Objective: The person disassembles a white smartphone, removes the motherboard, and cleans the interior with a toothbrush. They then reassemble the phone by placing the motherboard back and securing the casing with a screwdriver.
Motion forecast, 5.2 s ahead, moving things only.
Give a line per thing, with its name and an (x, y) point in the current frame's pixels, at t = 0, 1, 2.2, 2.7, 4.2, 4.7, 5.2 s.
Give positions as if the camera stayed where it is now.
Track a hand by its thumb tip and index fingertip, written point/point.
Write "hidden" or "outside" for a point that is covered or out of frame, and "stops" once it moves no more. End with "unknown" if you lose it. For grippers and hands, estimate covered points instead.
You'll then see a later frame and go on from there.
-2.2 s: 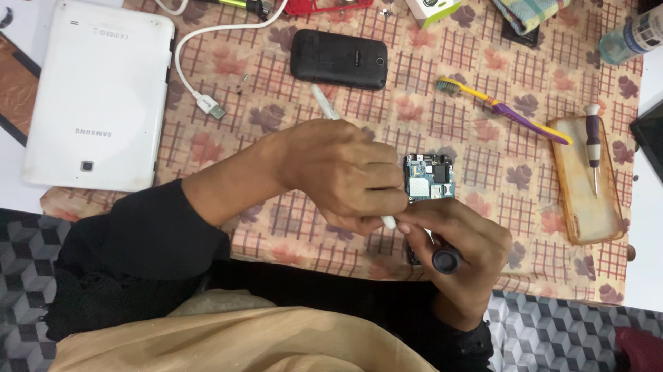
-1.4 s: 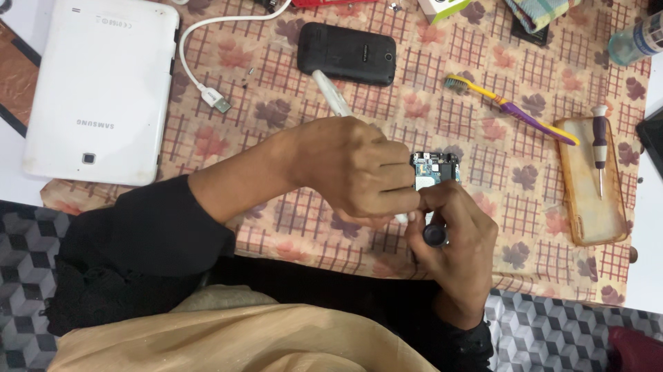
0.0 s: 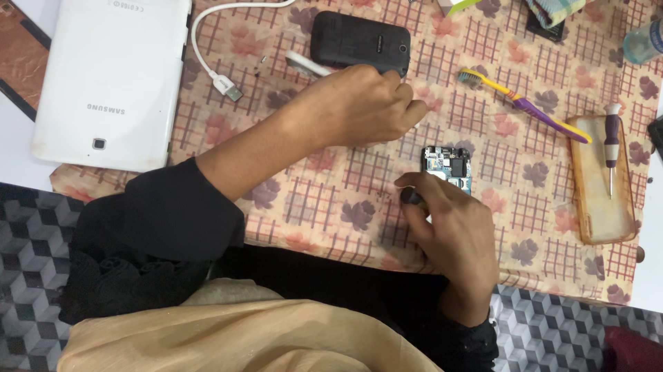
white phone midframe casing: (316, 69) (346, 102) stops
green and black screwdriver: (411, 196) (477, 193) (465, 238) (465, 219) (483, 189) (503, 246) (488, 256)
left hand: (406, 101)/(380, 101) (411, 164)/(417, 127) (394, 153)/(396, 149) (413, 175)/(403, 137) (429, 160)/(418, 151) (412, 246)/(438, 187) (411, 238)/(410, 183)
right hand: (407, 196)/(407, 183) (464, 205)/(476, 170) (426, 237)/(418, 218) (428, 217)/(425, 209) (461, 206)/(470, 167) (494, 192)/(514, 137) (514, 265)/(494, 255)

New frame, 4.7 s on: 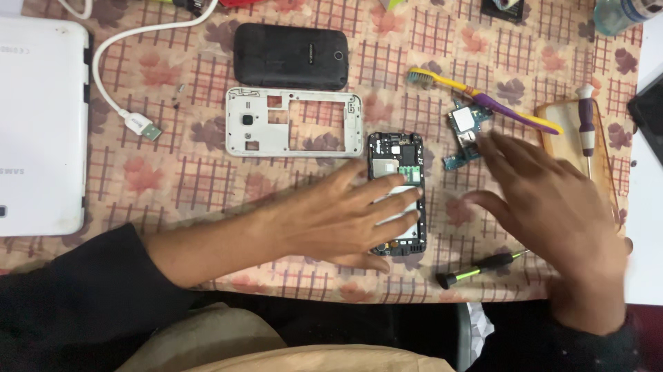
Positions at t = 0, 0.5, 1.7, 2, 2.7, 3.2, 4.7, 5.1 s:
blue phone motherboard: (466, 129) (466, 129) (468, 132) (449, 145) (400, 177) (393, 174) (407, 164) (401, 161)
green and black screwdriver: (481, 268) (465, 276) (503, 161) stops
yellow and purple toothbrush: (485, 100) (485, 100) (485, 100) (485, 100) (479, 117) (463, 193) (504, 143) (473, 185)
left hand: (386, 273)/(407, 206) (384, 264)/(378, 203) (389, 247)/(362, 201) (382, 183)/(409, 185) (357, 174)/(370, 174) (342, 182)/(328, 202) (379, 199)/(392, 168) (378, 202)/(387, 168)
right hand: (471, 200)/(486, 140) (499, 275)/(478, 267) (487, 147)/(495, 138) (451, 201)/(477, 195) (488, 130)/(488, 112) (482, 198)/(477, 182) (502, 150)/(518, 137) (470, 183)/(455, 171)

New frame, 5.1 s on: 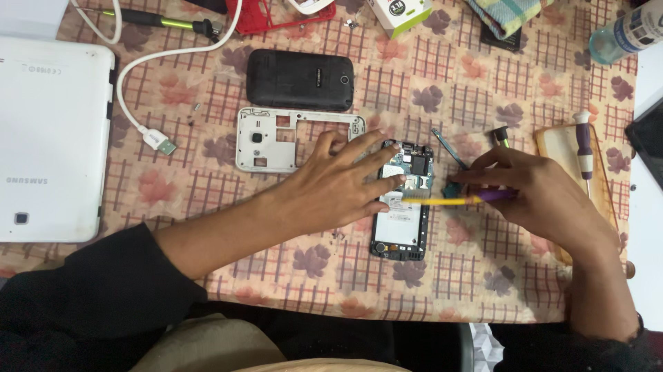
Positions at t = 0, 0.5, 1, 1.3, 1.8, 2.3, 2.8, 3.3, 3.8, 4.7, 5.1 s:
white phone midframe casing: (299, 141) (299, 141) (299, 141) (299, 141) (299, 141) (299, 141) (299, 141) (299, 141) (299, 141) (299, 141) (319, 155)
green and black screwdriver: (507, 150) (507, 150) (507, 150) (507, 150) (507, 150) (507, 150) (507, 150) (507, 150) (507, 150) (513, 180) (515, 176)
yellow and purple toothbrush: (477, 197) (470, 263) (443, 278) (441, 278) (436, 274) (440, 273) (440, 272) (467, 257) (527, 125) (532, 147) (532, 147)
narrow blue circuit board strip: (456, 165) (437, 238) (421, 231) (421, 229) (422, 225) (424, 225) (424, 224) (420, 239) stops
left hand: (383, 212)/(392, 180) (377, 211)/(396, 185) (376, 207)/(396, 177) (374, 208)/(393, 180) (377, 231)/(386, 233) (376, 244)/(382, 248) (376, 244)/(378, 240) (376, 252)/(372, 244) (371, 192)/(374, 191) (320, 171)/(319, 111) (307, 182)/(325, 120)
right hand: (474, 196)/(460, 184) (455, 245)/(441, 232) (423, 261)/(410, 250) (426, 261)/(408, 253) (430, 262)/(408, 254) (433, 262)/(410, 255) (432, 259)/(412, 254) (474, 261)/(461, 250) (527, 126)/(540, 124) (506, 174)/(514, 141) (509, 170)/(516, 139)

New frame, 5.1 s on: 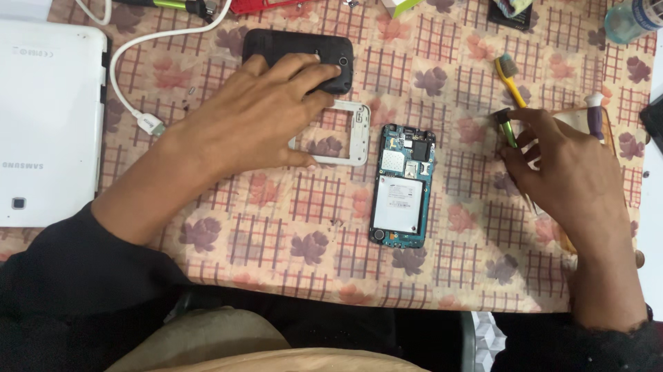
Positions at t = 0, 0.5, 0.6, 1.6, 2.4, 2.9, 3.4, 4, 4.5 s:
white phone midframe casing: (311, 132) (400, 150) (398, 160) (404, 186) (398, 209) (394, 210) (383, 245) (379, 272) (409, 256)
opened smartphone body: (402, 186) (402, 186) (402, 186) (403, 191) (396, 212) (392, 212) (381, 247) (377, 274) (407, 259)
green and black screwdriver: (515, 153) (499, 144) stops
left hand: (302, 163)/(321, 99) (372, 167)/(369, 163) (377, 177)/(372, 172) (364, 195)/(386, 178) (378, 242)/(380, 195) (366, 248)/(400, 186) (381, 237)/(399, 185) (361, 279)/(392, 199) (401, 253)/(391, 232)
right hand: (512, 152)/(521, 118) (450, 195)/(452, 177) (445, 214)/(448, 201) (428, 257)/(417, 236) (422, 216)/(418, 157) (426, 219)/(419, 162) (417, 240)/(419, 178) (423, 280)/(408, 213) (435, 255)/(428, 245)

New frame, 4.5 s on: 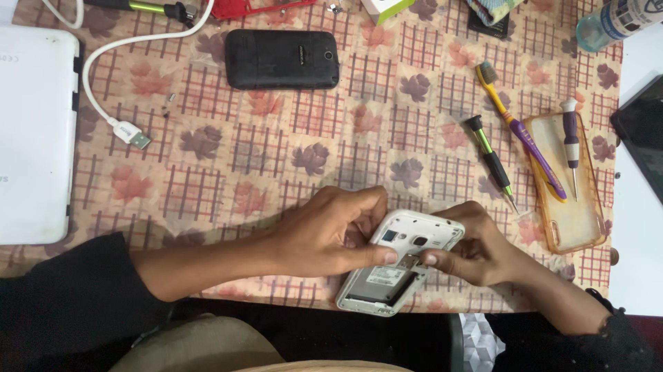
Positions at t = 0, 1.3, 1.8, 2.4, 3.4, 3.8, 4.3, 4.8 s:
white phone midframe casing: (400, 262) (417, 234) (440, 173) (403, 178) (404, 184) stops
opened smartphone body: (398, 265) (415, 237) (438, 176) (402, 181) (403, 186) stops
green and black screwdriver: (492, 161) (492, 161) (492, 161) (492, 161) (530, 169) (521, 186) (508, 190) (525, 212)
left hand: (392, 261)/(382, 240) (387, 231)/(372, 217) (392, 240)/(393, 226) (381, 236)/(387, 148) (300, 194)/(310, 216) (294, 198)/(300, 213) (322, 201)/(320, 206) (353, 234)/(357, 218)
right hand: (425, 260)/(418, 250) (455, 270)/(432, 225) (438, 228)/(426, 218) (451, 187)/(493, 138) (525, 185)/(539, 156) (505, 201)/(523, 174) (494, 206)/(578, 161) (501, 236)/(513, 201)

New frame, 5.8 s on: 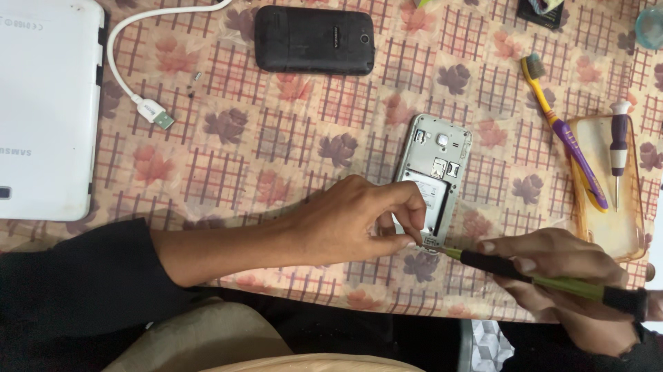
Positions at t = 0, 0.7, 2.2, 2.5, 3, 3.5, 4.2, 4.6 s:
green and black screwdriver: (539, 279) (535, 298) (482, 271) (468, 274) (466, 260) (460, 266) (456, 258) (465, 256)
left hand: (406, 239)/(408, 222) (406, 249)/(420, 224) (323, 187)/(364, 197) (324, 187)/(345, 200) (325, 209)/(335, 208) (333, 193)/(350, 201) (384, 211)/(406, 201) (391, 223)/(407, 208)
right hand: (525, 284)/(527, 257) (615, 328)/(521, 287) (476, 284)/(467, 250) (540, 290)/(456, 265) (453, 289)/(447, 250) (478, 296)/(439, 253) (498, 261)/(430, 245) (485, 270)/(444, 241)

